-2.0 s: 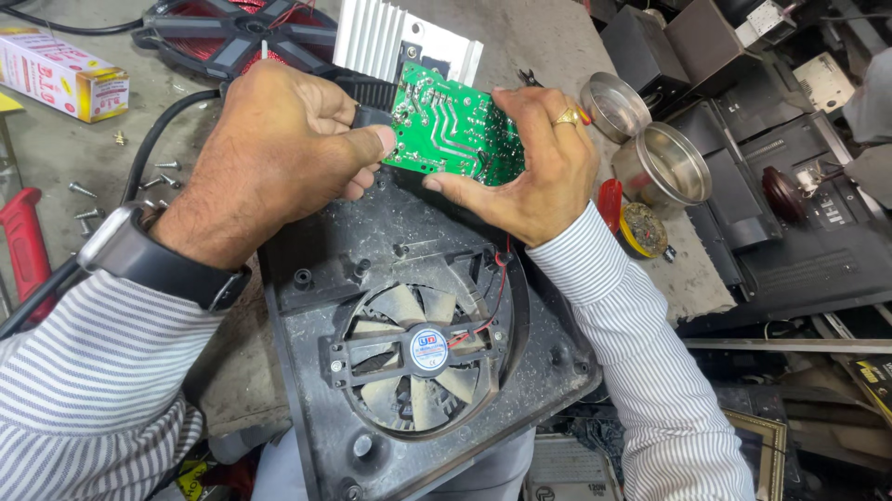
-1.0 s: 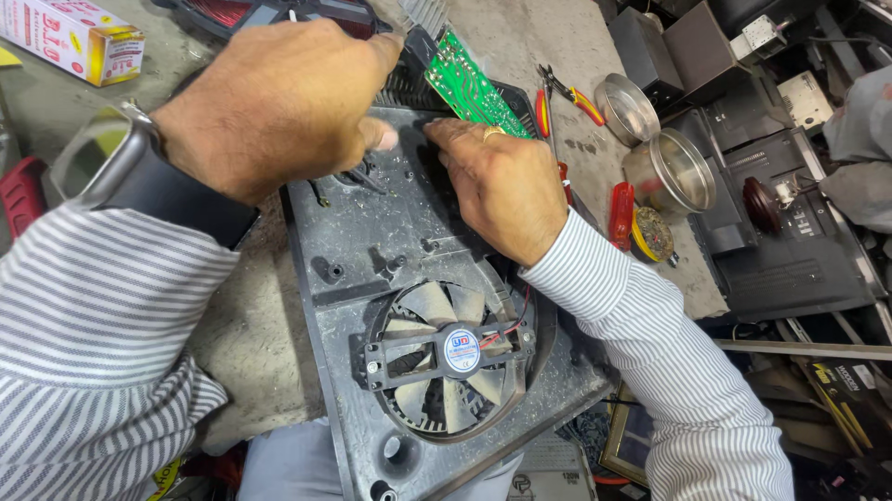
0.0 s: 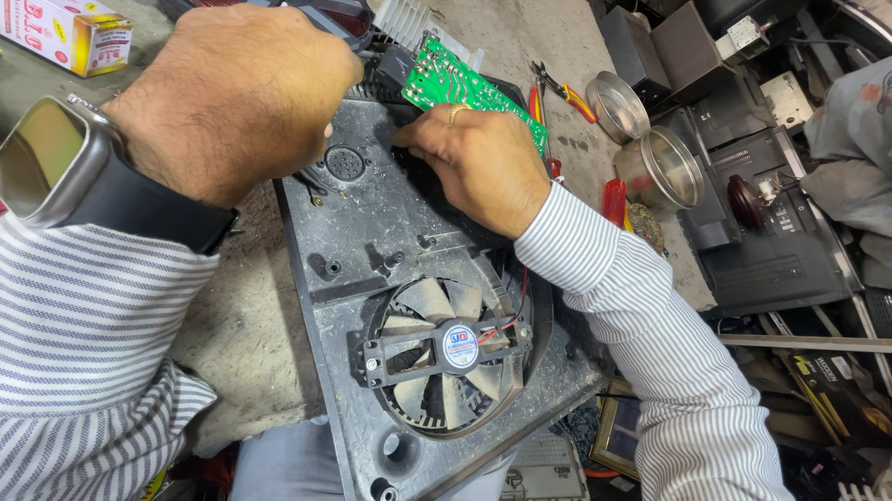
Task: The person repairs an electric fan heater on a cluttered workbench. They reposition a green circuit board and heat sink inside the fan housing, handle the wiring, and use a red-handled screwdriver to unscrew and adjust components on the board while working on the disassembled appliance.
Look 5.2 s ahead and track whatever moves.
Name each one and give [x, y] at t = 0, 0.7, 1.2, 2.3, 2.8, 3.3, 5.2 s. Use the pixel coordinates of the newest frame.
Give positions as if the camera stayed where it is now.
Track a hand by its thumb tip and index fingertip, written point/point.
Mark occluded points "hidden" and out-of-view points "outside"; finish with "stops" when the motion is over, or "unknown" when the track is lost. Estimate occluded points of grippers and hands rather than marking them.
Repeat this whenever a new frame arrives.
green and yellow circuit board with heat sink: [457, 84] [467, 91] [466, 89] [460, 89] [463, 89] [461, 90] [498, 110]
left hand: [306, 101]/[311, 90] [314, 103]/[331, 88] [316, 103]/[324, 86] [305, 107]/[312, 89] [306, 106]/[318, 86] [303, 111]/[314, 92] [394, 131]/[394, 88]
right hand: [418, 155]/[400, 141] [442, 172]/[432, 166] [447, 168]/[443, 158] [440, 178]/[433, 166] [435, 180]/[431, 172] [431, 189]/[427, 177] [690, 215]/[703, 212]

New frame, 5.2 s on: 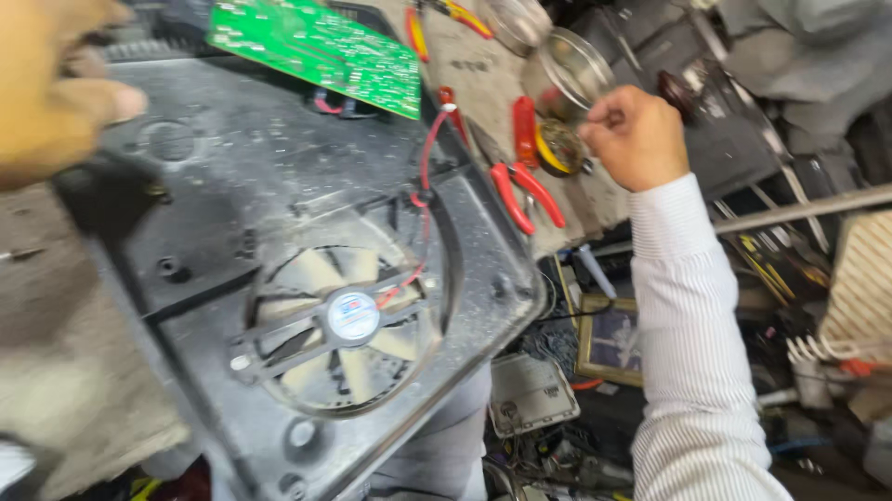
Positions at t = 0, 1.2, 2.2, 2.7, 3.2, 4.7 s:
green and yellow circuit board with heat sink: [300, 42] [262, 32] [244, 25] hidden hidden outside
left hand: [156, 95]/[141, 38] [98, 80]/[59, 15] [93, 84]/[49, 13] unknown
right hand: [582, 126]/[594, 119] [300, 182]/[303, 167] [322, 123]/[329, 113] [604, 106]/[606, 131] [610, 99]/[618, 96] [411, 22]/[422, 8]

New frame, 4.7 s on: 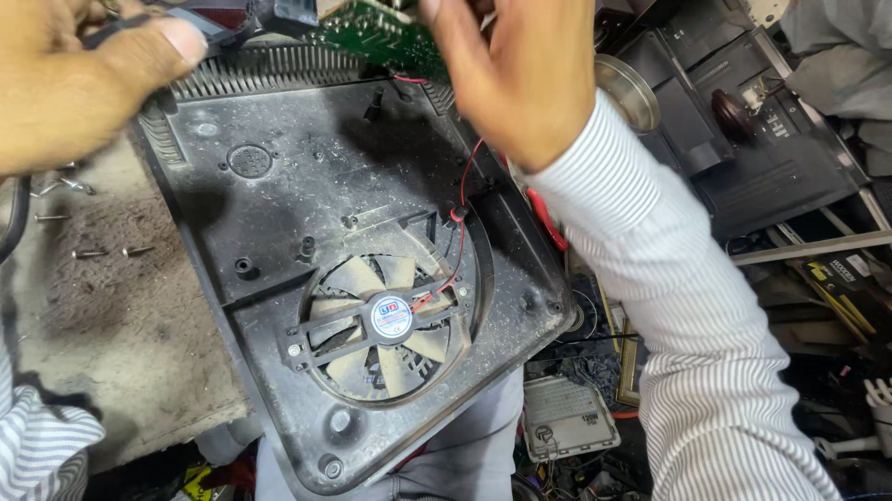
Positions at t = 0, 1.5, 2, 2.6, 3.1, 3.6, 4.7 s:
green and yellow circuit board with heat sink: [369, 31] [393, 153] [391, 143] [388, 144] [383, 141] [375, 137] [356, 121]
left hand: [190, 35]/[187, 45] [348, 232]/[306, 194] [343, 223]/[311, 170] [339, 230]/[319, 171] [337, 229]/[304, 178] [339, 230]/[290, 190] [193, 180]/[259, 133]
right hand: [447, 50]/[457, 37] [535, 141]/[523, 115] [509, 138]/[492, 102] [520, 125]/[504, 113] [469, 122]/[467, 109] [460, 120]/[485, 90] [482, 150]/[487, 103]

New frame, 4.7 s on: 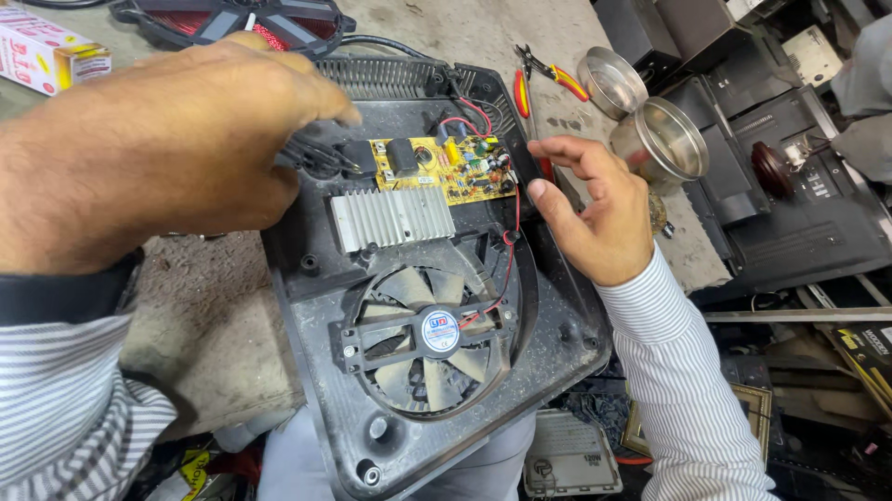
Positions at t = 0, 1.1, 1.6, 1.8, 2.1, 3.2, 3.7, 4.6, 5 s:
black power cord with wire leads: [321, 153] [144, 119] [129, 157] [124, 170] [110, 203] [356, 120] [366, 107] stops
left hand: [271, 186]/[336, 147] outside unknown
right hand: [541, 185]/[554, 141] [185, 134]/[153, 117] [94, 81]/[99, 63] [55, 55]/[55, 43] [6, 65]/outside [582, 123]/[586, 112] [446, 123]/[439, 105] [411, 137]/[405, 115] [401, 137]/[402, 119]

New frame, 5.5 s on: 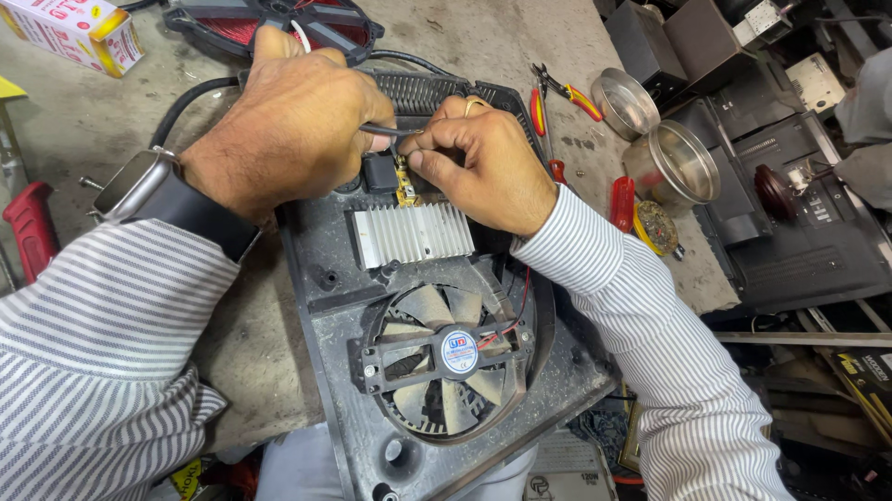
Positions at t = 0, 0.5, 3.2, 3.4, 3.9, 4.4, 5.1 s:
red-handled screwdriver: [622, 218] [622, 218] [622, 218] [617, 211] [746, 175] [701, 56] [555, 29]
right hand: [417, 162]/[408, 154] [412, 157]/[412, 153] [615, 236]/[644, 255] [610, 221]/[638, 237] [686, 206]/[702, 195] [583, 81]/[613, 72] [463, 78]/[493, 60]

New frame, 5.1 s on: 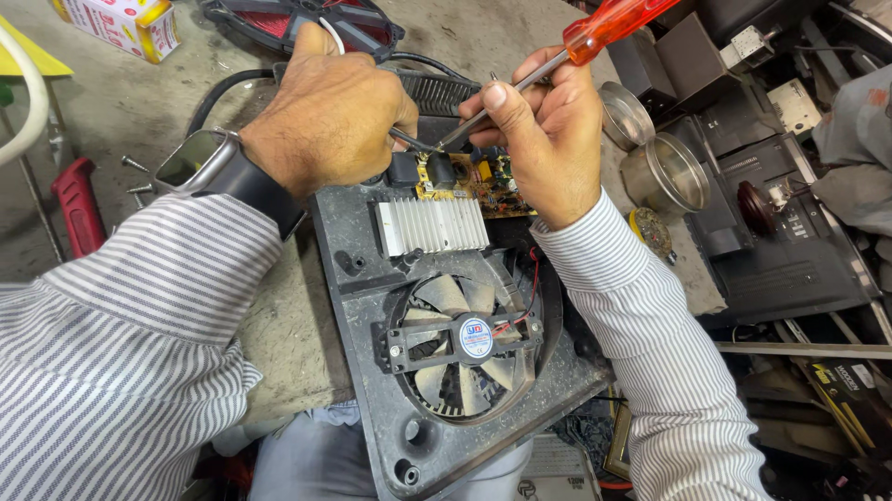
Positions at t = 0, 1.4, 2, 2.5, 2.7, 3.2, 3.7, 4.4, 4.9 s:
red-handled screwdriver: [583, 47] [527, 29] [554, 42] [536, 56] [522, 52] [535, 60] [730, 151] [609, 199] [595, 158]
black power cord with wire leads: [404, 138] [415, 131] [416, 138] [403, 143] [401, 142] [396, 147] [358, 128] [407, 173] [416, 174]
left hand: [383, 145]/[396, 143] [393, 134]/[401, 134] [391, 135]/[409, 138] [382, 148]/[398, 149] [384, 149]/[397, 147] [377, 151]/[398, 148] [368, 151]/[370, 126] [395, 167]/[392, 163] [402, 183]/[401, 186]
right hand: [497, 86]/[523, 71] [473, 74]/[481, 60] [482, 88]/[478, 76] [465, 93]/[475, 92] [457, 99]/[469, 99] [467, 105]/[477, 84] [713, 191]/[707, 175] [618, 236]/[632, 219] [582, 182]/[581, 172]

